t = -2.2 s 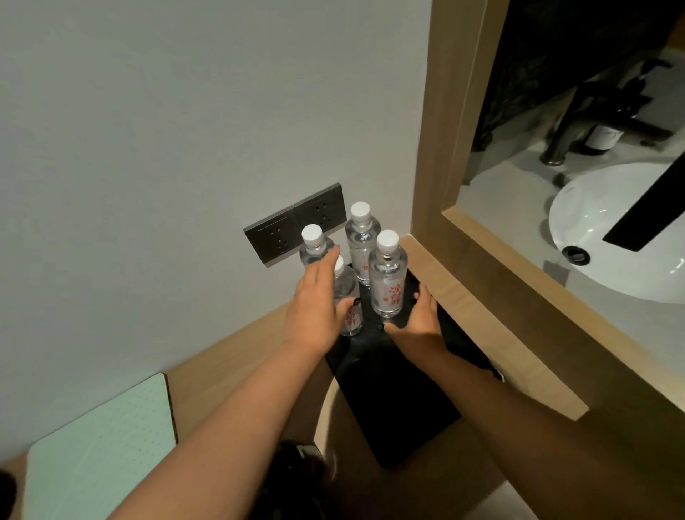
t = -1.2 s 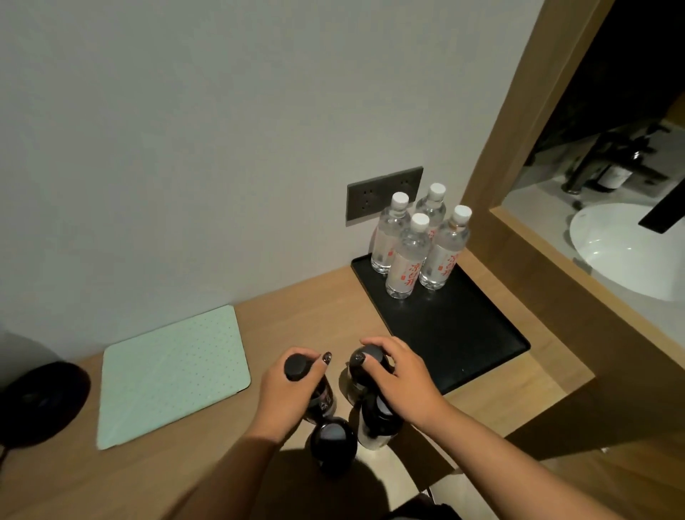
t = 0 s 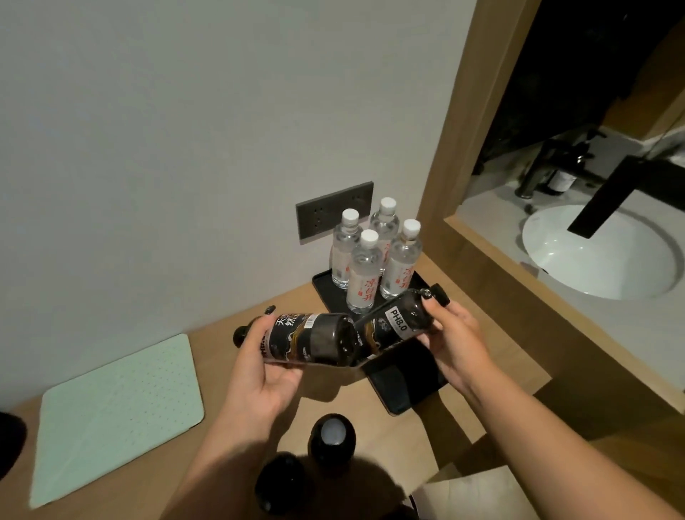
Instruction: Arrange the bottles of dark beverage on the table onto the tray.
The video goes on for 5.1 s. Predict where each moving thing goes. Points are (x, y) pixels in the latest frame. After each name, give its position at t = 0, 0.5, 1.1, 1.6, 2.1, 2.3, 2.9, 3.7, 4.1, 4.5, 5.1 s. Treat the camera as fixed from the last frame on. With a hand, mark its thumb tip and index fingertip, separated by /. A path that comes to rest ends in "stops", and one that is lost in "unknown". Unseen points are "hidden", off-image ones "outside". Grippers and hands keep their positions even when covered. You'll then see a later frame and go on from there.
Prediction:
dark beverage bottle with black cap: (301, 339) (325, 356) (340, 347) (354, 339) (370, 316) (413, 309) (439, 290) (429, 292) (425, 292) stops
dark beverage bottle with black cap: (396, 322) (399, 305) (387, 304) (386, 303) (391, 296) (391, 296) (391, 296) (390, 297) (388, 300) (386, 300) (382, 305)
left hand: (286, 317)/(290, 322) (316, 306)/(325, 317) (334, 303)/(334, 315) (358, 301)/(357, 308) (382, 295)/(366, 288) (440, 303)/(403, 286) (400, 288)/(392, 262) (400, 302)/(396, 270) (400, 301)/(393, 268) (403, 302)/(394, 263) (337, 361)/(332, 336)
right hand: (422, 302)/(416, 295) (396, 282)/(397, 269) (384, 295)/(379, 278) (384, 296)/(380, 277) (402, 340)/(396, 310) (411, 355)/(415, 311) (425, 318)/(442, 292) (419, 313)/(435, 298) (416, 311)/(429, 292) (425, 311)/(434, 278) (431, 302)/(430, 272)

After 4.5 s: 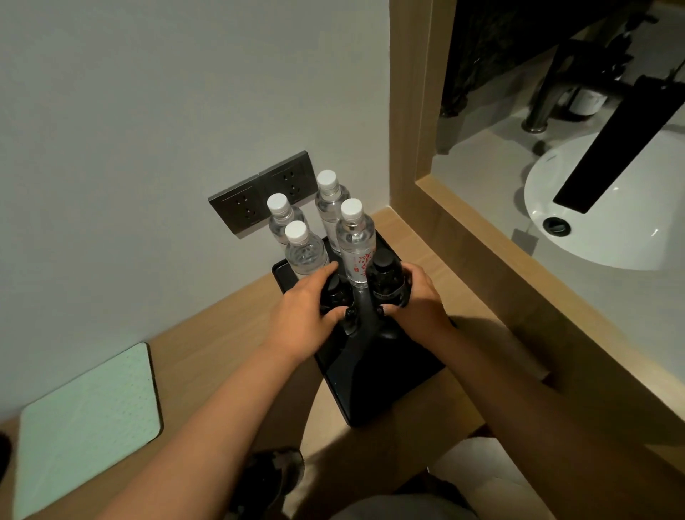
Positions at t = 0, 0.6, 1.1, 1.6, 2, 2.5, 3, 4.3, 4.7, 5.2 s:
dark beverage bottle with black cap: outside outside outside outside outside outside (367, 397) (363, 350) (348, 374) (348, 374)
dark beverage bottle with black cap: (272, 476) (272, 476) (272, 476) (272, 476) (272, 476) (272, 476) (267, 456) (292, 421) (312, 408) (388, 409)
left hand: (345, 308)/(334, 260) (244, 402)/(243, 369) outside/(172, 499) outside outside outside/(206, 456) (285, 503)/(251, 459) (283, 430)/(284, 399) (316, 435)/(296, 385) (401, 459)/(388, 384)
right hand: (384, 309)/(397, 266) (357, 322)/(354, 283) (253, 480)/(243, 454) outside outside outside/(300, 503) (351, 421)/(385, 371) (367, 366)/(355, 318) (386, 339)/(384, 320) (381, 383)/(382, 353)

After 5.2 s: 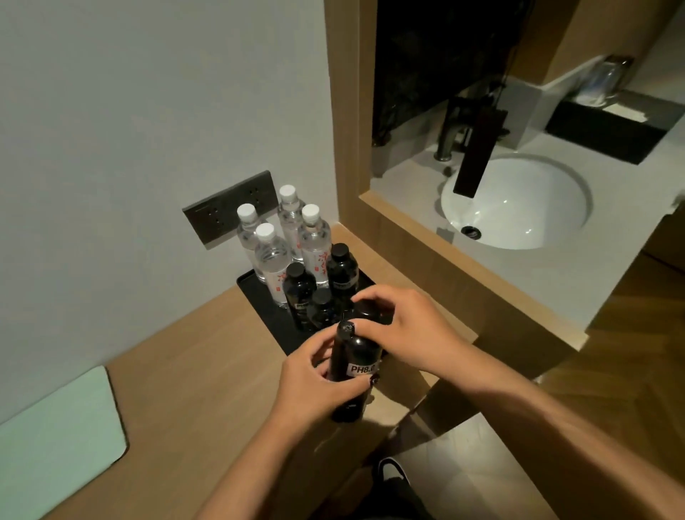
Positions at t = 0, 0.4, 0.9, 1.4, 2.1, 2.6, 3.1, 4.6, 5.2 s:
dark beverage bottle with black cap: (323, 311) (329, 314) (330, 318) (336, 321) (325, 320) stops
dark beverage bottle with black cap: (355, 362) (395, 313) (371, 307) (376, 297) (368, 298) stops
left hand: (370, 385)/(354, 328) (334, 317)/(323, 281) (339, 322)/(322, 282) (350, 328)/(332, 286) (360, 349)/(326, 300) outside/(439, 421) outside outside (331, 330)/(311, 304)
right hand: (349, 320)/(347, 302) (383, 290)/(385, 275) (359, 291)/(360, 271) (371, 288)/(370, 265) (408, 323)/(408, 276) outside/(577, 409) outside outside (392, 311)/(387, 281)

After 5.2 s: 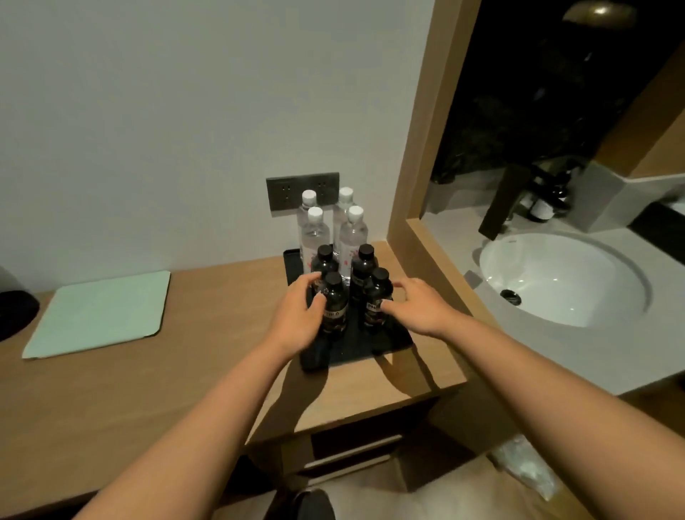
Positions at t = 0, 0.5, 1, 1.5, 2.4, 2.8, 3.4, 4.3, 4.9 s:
left hand: (325, 294)/(321, 271) (343, 289)/(341, 269) (333, 263)/(327, 242) (327, 262)/(326, 246) (322, 225)/(322, 207) (319, 222)/(322, 207) (307, 184)/(308, 179) (301, 196)/(312, 196) (309, 194)/(309, 179)
right hand: (380, 301)/(389, 281) (368, 283)/(368, 269) (361, 257)/(363, 246) (369, 258)/(359, 244) (355, 218)/(348, 207) (360, 214)/(352, 209) (355, 187)/(358, 164) (342, 195)/(336, 189) (342, 193)/(339, 180)

